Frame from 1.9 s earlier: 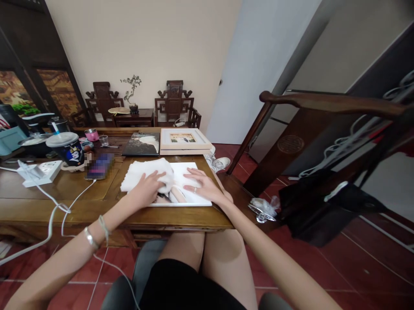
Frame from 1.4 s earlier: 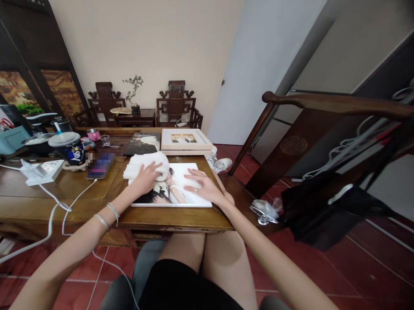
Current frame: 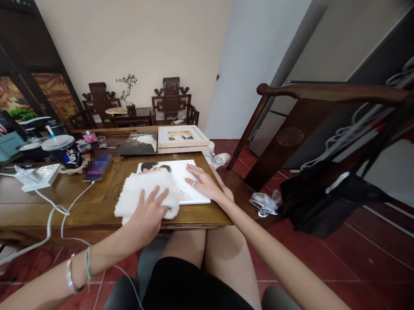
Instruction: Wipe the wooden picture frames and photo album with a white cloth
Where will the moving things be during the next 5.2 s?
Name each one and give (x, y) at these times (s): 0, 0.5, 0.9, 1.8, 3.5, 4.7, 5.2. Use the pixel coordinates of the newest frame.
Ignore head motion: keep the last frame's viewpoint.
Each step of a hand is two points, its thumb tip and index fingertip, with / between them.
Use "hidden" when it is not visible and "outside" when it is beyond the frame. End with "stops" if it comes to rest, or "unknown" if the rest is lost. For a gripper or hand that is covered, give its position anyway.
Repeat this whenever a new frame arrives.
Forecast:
white cloth: (148, 195) (153, 162) (153, 196) (158, 182) hidden hidden (151, 185)
left hand: (155, 213)/(166, 210) (163, 171)/(169, 168) (158, 212)/(171, 214) (167, 199)/(175, 200) unknown

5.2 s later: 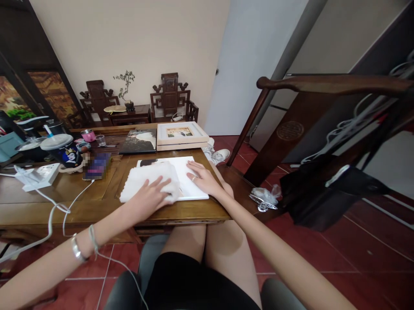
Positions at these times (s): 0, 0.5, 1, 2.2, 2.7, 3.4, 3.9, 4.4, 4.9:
white cloth: (151, 183) (159, 162) (164, 179) (170, 168) (179, 202) (187, 154) (155, 161) (162, 169) (163, 164)
left hand: (169, 201)/(167, 201) (176, 175)/(177, 173) (185, 199)/(182, 195) (189, 183)/(190, 181) (198, 226)/(198, 227) (190, 158)/(197, 161) (163, 170)/(167, 172) (167, 182)/(173, 185) (169, 174)/(178, 176)
right hand: (187, 174)/(183, 165) (187, 174)/(183, 165) (189, 174)/(183, 165) (193, 166)/(189, 159) (192, 166)/(185, 164) (189, 175)/(183, 167) stops

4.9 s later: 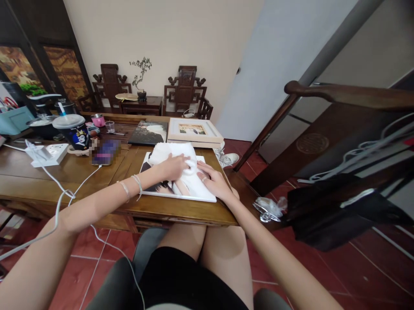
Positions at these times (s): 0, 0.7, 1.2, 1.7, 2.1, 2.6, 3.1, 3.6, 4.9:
white cloth: (173, 158) (164, 156) (173, 183) (144, 157) (144, 158) (160, 174) (166, 162) (162, 169) (159, 162)
left hand: (177, 170)/(186, 172) (171, 169)/(179, 170) (176, 202)/(188, 202) (152, 168)/(161, 169) (151, 174)/(160, 174) (162, 193)/(175, 195) (172, 177)/(182, 179) (166, 184)/(177, 190) (162, 178)/(170, 183)

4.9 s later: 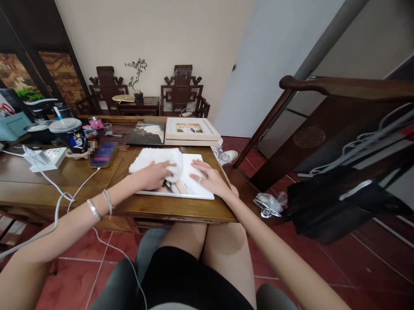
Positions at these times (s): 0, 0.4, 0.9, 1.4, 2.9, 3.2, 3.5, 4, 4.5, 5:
white cloth: (157, 163) (150, 150) (153, 185) (144, 153) (149, 159) (158, 182) (162, 164) (166, 170) (171, 165) (171, 200)
left hand: (160, 179)/(168, 183) (155, 159)/(160, 164) (148, 210)/(162, 212) (150, 163)/(156, 168) (155, 172)/(165, 173) (162, 201)/(175, 204) (169, 180)/(177, 183) (172, 187)/(182, 190) (179, 184)/(188, 182) (182, 226)/(190, 224)
right hand: (190, 175)/(188, 164) (190, 175)/(188, 164) (190, 175)/(188, 164) (189, 176)/(188, 165) (189, 176)/(188, 165) (189, 175)/(188, 163) (193, 171)/(188, 162) (195, 172)/(187, 162) (198, 166)/(192, 157) (194, 167)/(189, 161)

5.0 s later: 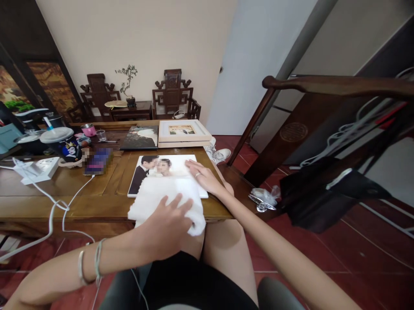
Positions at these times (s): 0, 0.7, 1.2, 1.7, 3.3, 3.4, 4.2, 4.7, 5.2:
white cloth: (167, 202) (181, 155) (139, 160) (141, 172) hidden (147, 165) (159, 157) (157, 183) (162, 161)
left hand: (179, 228)/(187, 225) (189, 161)/(191, 166) (145, 170)/(152, 174) (143, 187)/(152, 194) unknown

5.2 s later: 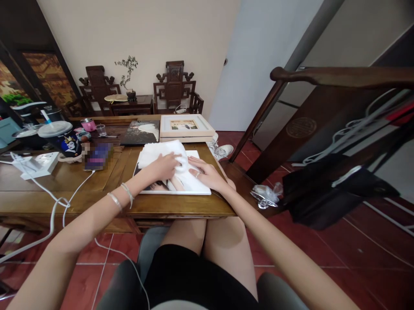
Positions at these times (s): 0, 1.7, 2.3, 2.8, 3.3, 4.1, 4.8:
white cloth: (163, 157) (179, 176) (162, 158) (174, 149) (142, 150) (139, 177) (137, 164)
left hand: (171, 169)/(178, 171) (183, 196)/(193, 199) (172, 166)/(176, 168) (181, 153)/(186, 156) (146, 160)/(151, 164) (142, 194)/(150, 201) (139, 180)/(148, 184)
right hand: (189, 170)/(183, 160) (198, 158)/(191, 152) (193, 168)/(185, 160) stops

